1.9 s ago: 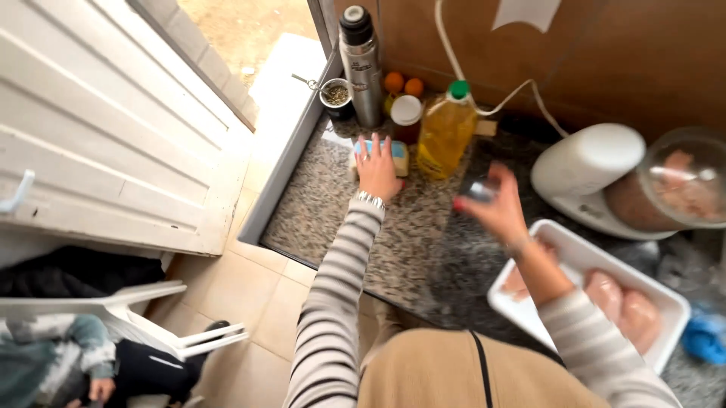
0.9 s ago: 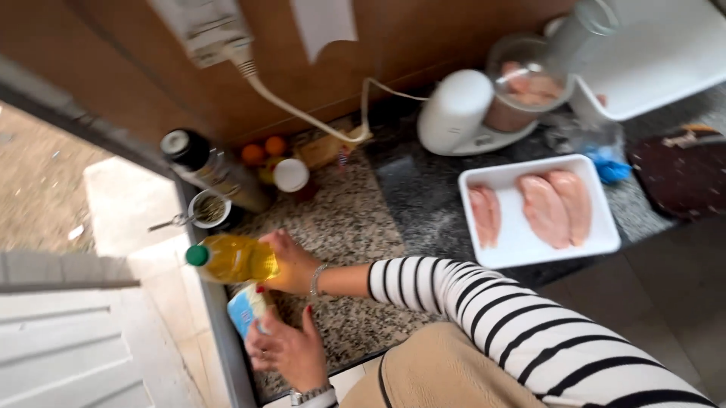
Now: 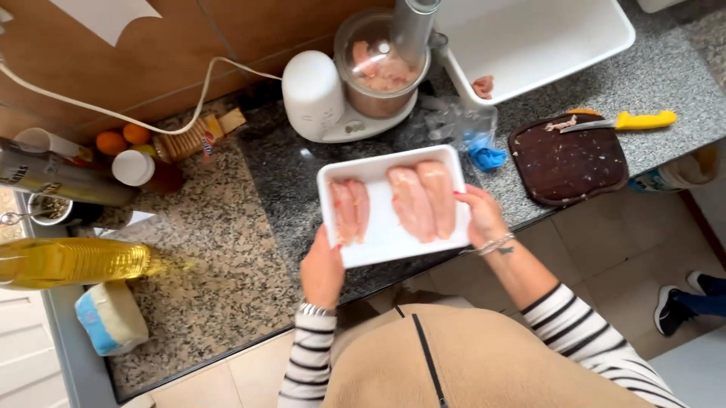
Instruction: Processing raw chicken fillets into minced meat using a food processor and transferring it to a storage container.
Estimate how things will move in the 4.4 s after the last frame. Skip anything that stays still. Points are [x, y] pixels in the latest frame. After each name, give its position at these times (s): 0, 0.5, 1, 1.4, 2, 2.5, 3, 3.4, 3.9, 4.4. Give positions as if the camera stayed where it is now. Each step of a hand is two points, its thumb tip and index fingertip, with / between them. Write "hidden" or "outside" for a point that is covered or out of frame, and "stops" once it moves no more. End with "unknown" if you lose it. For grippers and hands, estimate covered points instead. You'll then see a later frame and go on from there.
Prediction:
small white tray of chicken fillets: [394, 205] [271, 244] [219, 260] [239, 254] stops
white food processor with clear bowl: [349, 93] [349, 93] [349, 93] [349, 93] [349, 93] [349, 93] [385, 90] [382, 97] [379, 163] [349, 148]
blue rubber glove: [485, 154] [485, 154] [485, 154] [485, 154] [525, 141] [513, 146] stops
clear plastic glove: [456, 120] [456, 120] [456, 120] [456, 120] [502, 131] [542, 137] [551, 149] stops
left hand: [337, 243]/[328, 222] [216, 304]/[202, 289] [304, 241]/[293, 218] [474, 186]/[475, 172] [505, 148]/[507, 141] [408, 139]/[378, 107] [380, 105]/[329, 43] [375, 108]/[328, 57] [374, 182]/[320, 129] [438, 188]/[427, 120]
right hand: [459, 190]/[454, 184] [335, 216]/[322, 215] [343, 220]/[339, 208] [532, 153]/[523, 148] [533, 117]/[546, 109] [574, 147]/[589, 131] [444, 101]/[442, 85] [441, 100]/[435, 92] [457, 168]/[450, 158] [433, 138]/[490, 69]

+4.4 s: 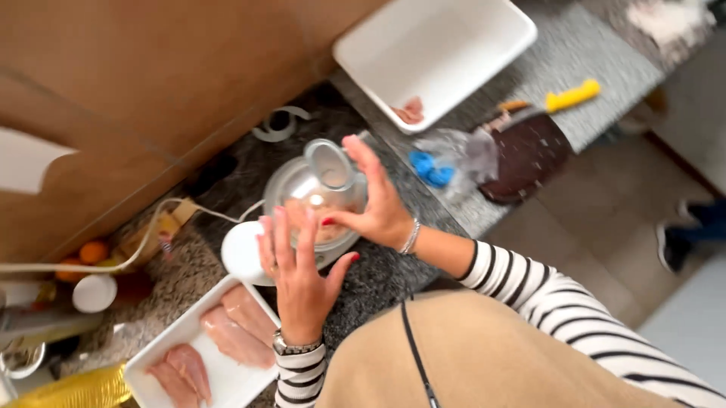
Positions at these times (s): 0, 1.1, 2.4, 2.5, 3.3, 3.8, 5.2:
left hand: [352, 258]/[308, 213] [615, 216]/[619, 198] outside outside outside outside [701, 142]/[654, 158]
right hand: [327, 217]/[353, 140] [631, 195]/[641, 178] outside outside/[722, 93] outside outside [696, 126]/[657, 122]

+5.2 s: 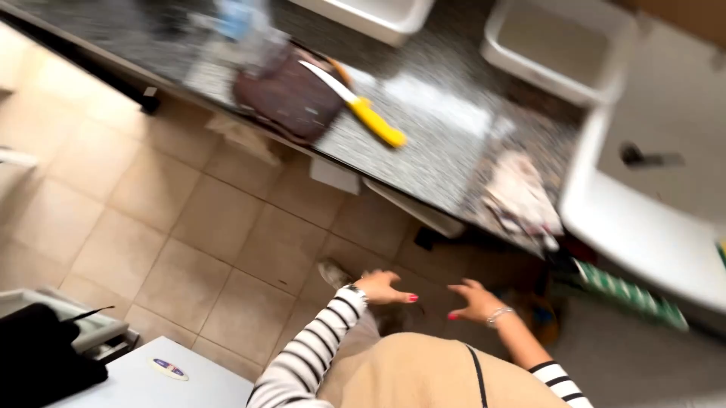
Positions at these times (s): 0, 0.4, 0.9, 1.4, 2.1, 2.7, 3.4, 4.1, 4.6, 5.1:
blue rubber glove: [234, 19] [234, 19] [234, 19] [205, 4] outside outside outside outside outside outside
clear plastic glove: [256, 40] [256, 40] [256, 40] outside outside stops
left hand: [412, 300]/[395, 278] [281, 224]/[256, 204] [173, 55]/[177, 44] [193, 5]/[189, 3] outside outside outside outside outside outside
right hand: [452, 317]/[451, 285] [293, 197]/[284, 178] [263, 68]/[272, 57] outside outside outside outside outside outside outside

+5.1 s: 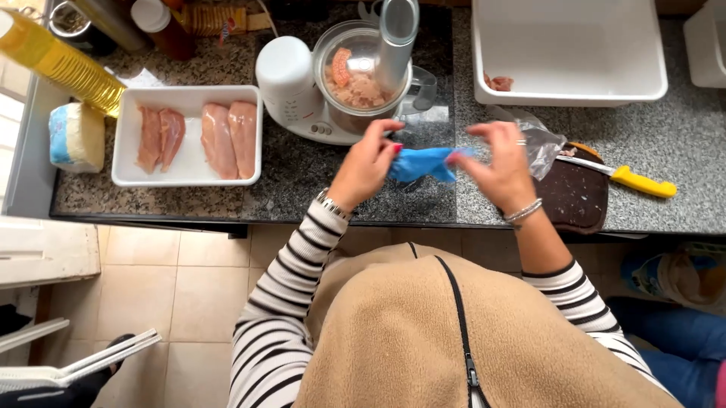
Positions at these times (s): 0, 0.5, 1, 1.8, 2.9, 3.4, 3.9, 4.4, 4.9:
blue rubber glove: [424, 164] [389, 170] [399, 167] [390, 178] [385, 177] [378, 185] [382, 180] [372, 182] [364, 176]
left hand: [392, 145]/[399, 126] [385, 138]/[385, 126] [384, 159]/[369, 144] [389, 175]/[392, 172] [380, 174]/[379, 179] [370, 167]/[378, 170] [362, 170]/[363, 172] [368, 171]/[364, 170] [355, 166]/[357, 162]
right hand: [458, 149]/[469, 130] [414, 162]/[415, 155] [421, 139]/[415, 142] [407, 148]/[412, 140] [394, 173]/[406, 156] [390, 192]/[400, 164] [402, 171]/[407, 164] [396, 174]/[392, 170] [391, 174]/[392, 168]

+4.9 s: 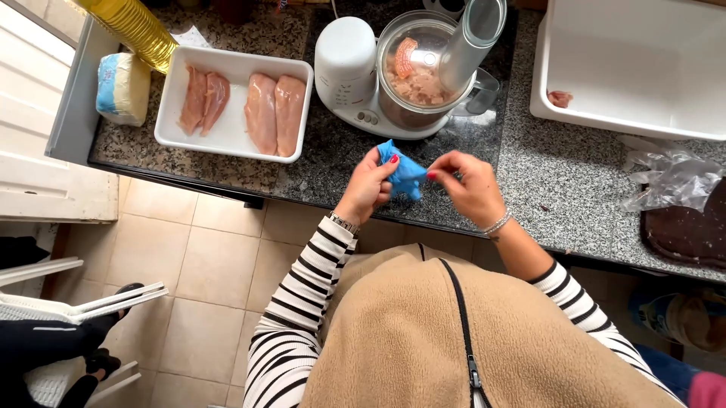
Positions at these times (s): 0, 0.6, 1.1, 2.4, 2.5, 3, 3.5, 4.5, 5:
blue rubber glove: [403, 171] [429, 179] [426, 168] [436, 170] [435, 169] [443, 166] [443, 182] [451, 182] [472, 150]
left hand: [395, 159]/[397, 155] [409, 166]/[412, 173] [428, 204]/[407, 129] [439, 203]/[440, 157] [439, 206]/[436, 159] [439, 184]/[440, 179] [439, 185]/[443, 175] [463, 217]/[453, 212] [469, 186]/[463, 184]
right hand: [432, 174]/[434, 168] [443, 158]/[458, 155] [451, 152]/[446, 150] [456, 157]/[458, 162] [456, 158]/[462, 158] [449, 164]/[463, 166] [459, 158]/[461, 167] [482, 147]/[487, 148] [503, 135]/[508, 134]

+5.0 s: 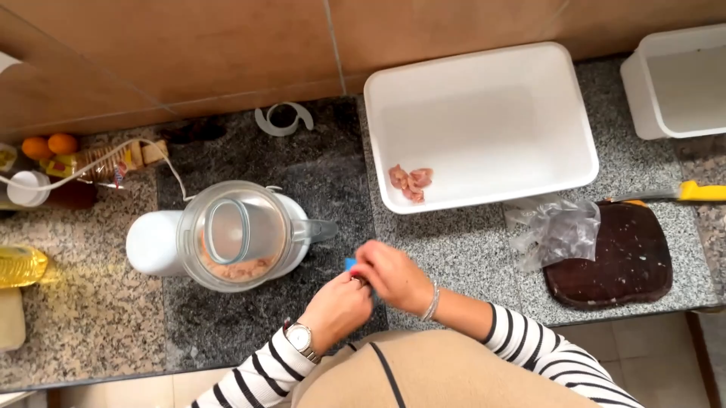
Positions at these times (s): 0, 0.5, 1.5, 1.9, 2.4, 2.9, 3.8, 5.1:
clear processor lid with feed tube: [233, 235] [233, 235] [229, 203] [382, 222] [458, 287] [429, 270] [425, 265] [425, 265]
blue rubber glove: [352, 266] [336, 292] [336, 292] [336, 292] [347, 288] [319, 311] [274, 339] [232, 354]
clear plastic glove: [556, 232] [556, 232] [556, 232] [556, 232] [556, 232] [556, 232] [549, 205] [361, 247]
left hand: [360, 306]/[356, 302] [288, 323]/[290, 312] [152, 245]/[128, 214] [152, 252]/[123, 222] [316, 303]/[322, 287] [289, 324]/[289, 319] [292, 306]/[292, 295] [335, 304]/[328, 277]
right hand: [355, 271]/[362, 265] [293, 288]/[311, 204] [219, 197]/[231, 136] [414, 219]/[419, 201] [459, 293]/[514, 301] [414, 282]/[476, 281] [517, 208]/[529, 202] [413, 212]/[433, 208]

